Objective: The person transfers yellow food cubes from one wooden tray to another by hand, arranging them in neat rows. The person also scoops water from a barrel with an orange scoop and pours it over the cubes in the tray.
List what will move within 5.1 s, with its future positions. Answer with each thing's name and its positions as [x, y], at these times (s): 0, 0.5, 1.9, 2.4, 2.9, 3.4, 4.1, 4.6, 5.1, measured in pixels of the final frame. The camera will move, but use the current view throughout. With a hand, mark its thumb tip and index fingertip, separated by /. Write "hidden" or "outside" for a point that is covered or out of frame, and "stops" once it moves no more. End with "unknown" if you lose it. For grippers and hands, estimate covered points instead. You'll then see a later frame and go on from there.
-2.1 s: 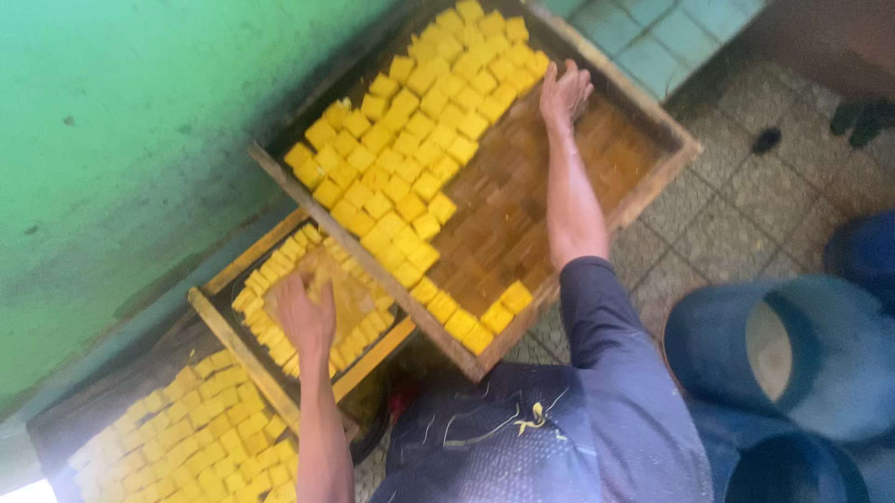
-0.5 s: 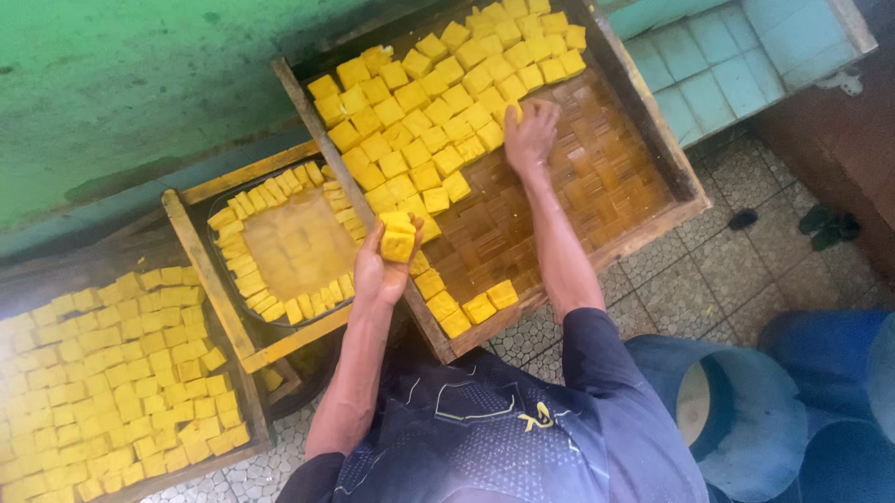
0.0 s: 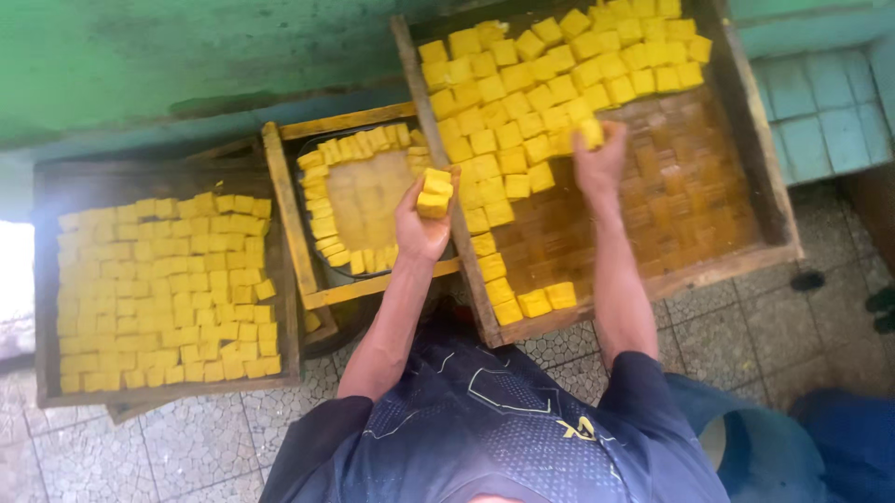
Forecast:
stack of yellow tofu cubes: [435, 193] [391, 212] [340, 221] hidden hidden hidden hidden hidden hidden
handful of yellow tofu cubes: hidden hidden [561, 142] [506, 162] [340, 187] [316, 206] [328, 243] hidden hidden
left hand: [416, 181]/[430, 172] [344, 187]/[389, 173] [320, 234]/[274, 218] [315, 231]/[278, 210] [313, 181]/[337, 171] [315, 193]/[327, 187] [320, 238]/[321, 232] [374, 244]/[384, 230] [381, 257]/[395, 225]
right hand: [578, 135]/[599, 128] [386, 242]/[376, 178] [551, 142]/[568, 139] [506, 162]/[525, 151] [333, 185]/[332, 164] [296, 231]/[295, 206] [344, 188]/[324, 166] [473, 137]/[475, 124] [706, 80]/[724, 82]

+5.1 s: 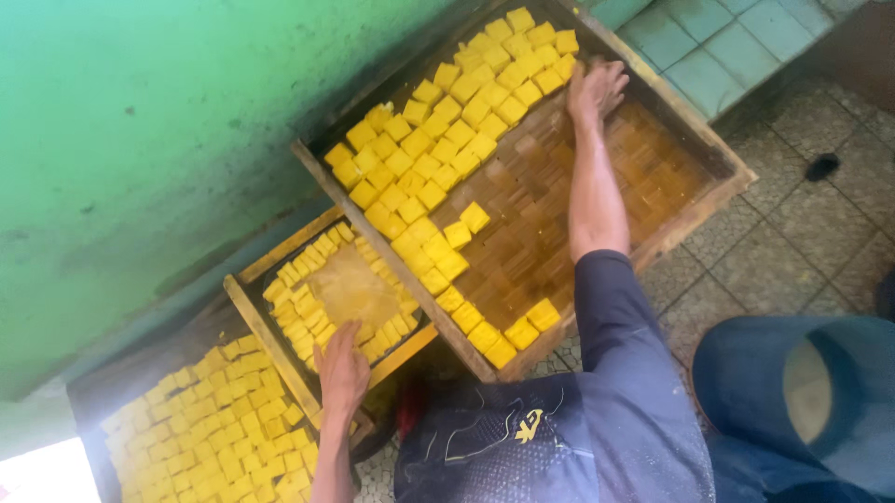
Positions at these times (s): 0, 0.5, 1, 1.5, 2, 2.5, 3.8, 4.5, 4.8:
stack of yellow tofu cubes: [565, 67] [542, 73] [443, 191] [412, 275] [388, 291] [351, 275] hidden hidden hidden
handful of yellow tofu cubes: hidden hidden hidden [501, 131] [486, 127] [378, 253] hidden hidden hidden
handful of yellow tofu cubes: hidden hidden hidden hidden hidden hidden [455, 152] [376, 203] hidden
left hand: [357, 355]/[357, 322] [385, 287]/[385, 267] [406, 210]/[420, 203] [386, 273]/[396, 252] [361, 285]/[375, 272] [314, 281]/[340, 256] [246, 359]/[247, 353] [334, 305]/[316, 294] [329, 325]/[304, 309]
right hand: [579, 64]/[596, 57] [535, 85]/[548, 73] [455, 206]/[453, 174] [504, 129]/[511, 121] [478, 131]/[494, 124] [387, 272]/[367, 238] [439, 166]/[454, 153] [372, 219]/[377, 194] [309, 303]/[280, 286]

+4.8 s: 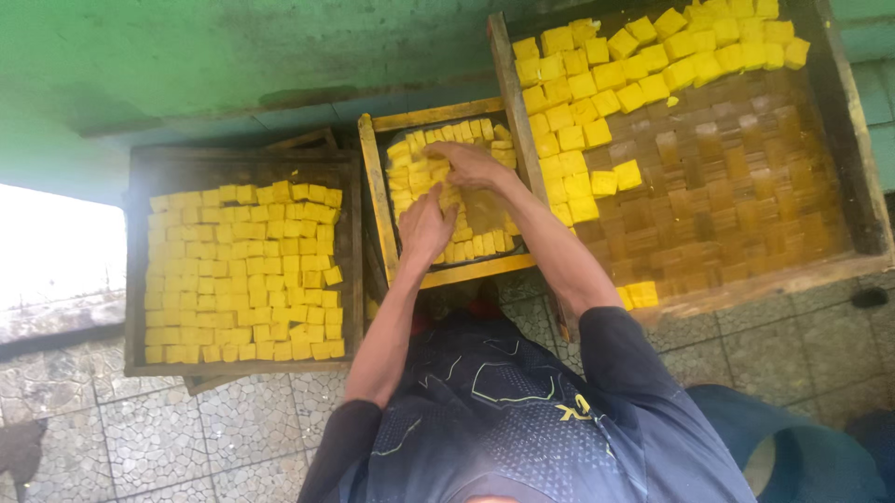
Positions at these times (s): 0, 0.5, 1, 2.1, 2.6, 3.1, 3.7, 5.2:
stack of yellow tofu cubes: hidden hidden [804, 45] [787, 52] [765, 42] [658, 111] [533, 190] [460, 194]
left hand: [455, 206]/[436, 180] [486, 186]/[463, 146] [492, 219]/[461, 186] [526, 205]/[515, 189] [516, 222]/[501, 209] [532, 222]/[519, 209] [516, 181]/[531, 172] [425, 177]/[459, 156]
right hand: [446, 176]/[426, 147] [717, 73]/[734, 57] [804, 46]/[813, 50] [792, 46]/[811, 40] [762, 47]/[773, 40] [694, 25]/[709, 15] [711, 59]/[717, 54] [471, 205]/[494, 148]

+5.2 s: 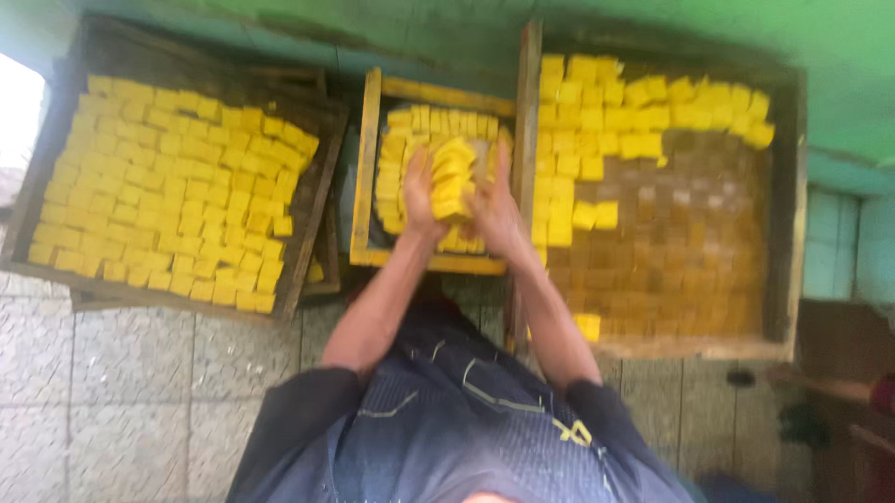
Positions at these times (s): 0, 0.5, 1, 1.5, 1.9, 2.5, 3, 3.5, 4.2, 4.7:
handful of yellow tofu cubes: hidden hidden hidden [645, 137] [614, 129] hidden hidden hidden hidden hidden
handful of yellow tofu cubes: hidden hidden hidden hidden hidden hidden [595, 160] [580, 141] hidden hidden
left hand: [423, 148]/[463, 138] [383, 152]/[380, 134] [394, 186]/[365, 144] stops
right hand: [460, 192]/[499, 142] [455, 186]/[477, 150] [522, 161]/[530, 132] [645, 141]/[659, 137] [612, 133]/[632, 130] [467, 162]/[457, 135] [596, 159]/[614, 161] [564, 148]/[603, 131] [468, 192]/[479, 172] [584, 135]/[603, 136]

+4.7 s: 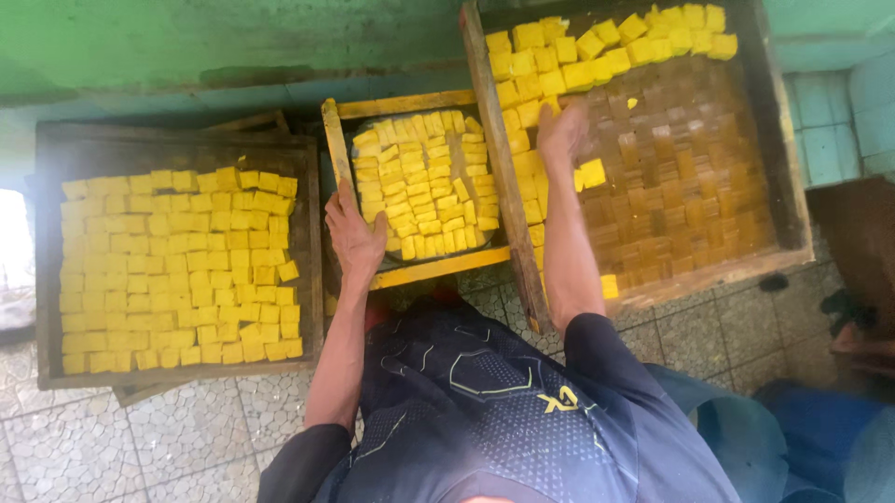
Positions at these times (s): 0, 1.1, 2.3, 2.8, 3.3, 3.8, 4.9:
handful of yellow tofu cubes: [550, 106] [540, 114] [502, 117] hidden hidden hidden hidden
left hand: [382, 217]/[340, 181] [381, 218]/[340, 182] [380, 219]/[337, 182] [377, 221]/[333, 184] [377, 222]/[335, 185] [409, 196]/[403, 181] [460, 190]/[457, 184]
right hand: [547, 110]/[566, 105] [527, 111]/[528, 109] [501, 127]/[498, 92] [452, 162]/[453, 151] [445, 157]/[450, 161] [468, 156]/[474, 141] [483, 176]/[491, 159]

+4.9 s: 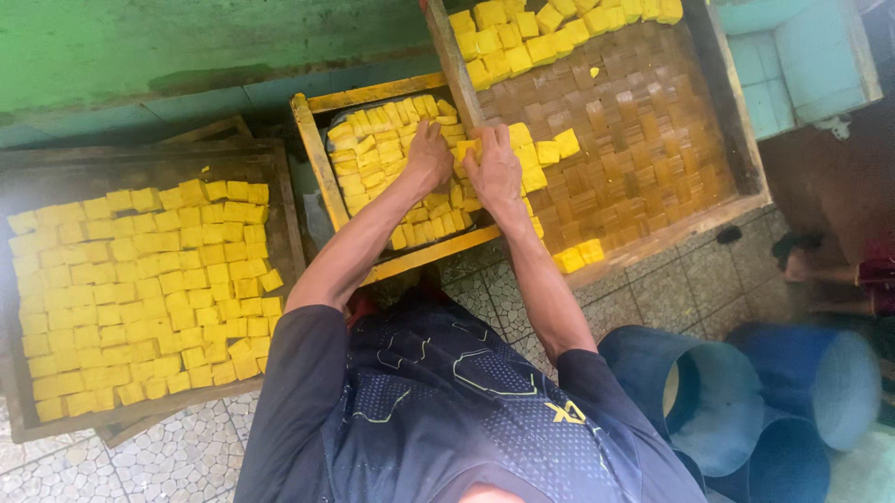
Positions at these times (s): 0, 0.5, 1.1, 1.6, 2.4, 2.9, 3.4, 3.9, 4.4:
left hand: [443, 171]/[438, 166] [417, 174]/[424, 157] [424, 191]/[433, 175] [457, 194]/[465, 185] [429, 201]/[447, 183] [355, 229]/[361, 210] [299, 258]/[303, 242] [313, 251]/[318, 237] [358, 217]/[360, 197]
right hand: [468, 151]/[475, 133] [443, 151]/[448, 140] [532, 112]/[533, 106] [571, 139]/[586, 136] [460, 168]/[461, 159] [390, 186]/[403, 138] [385, 163]/[405, 120] [398, 154]/[422, 115] [373, 183]/[383, 147]

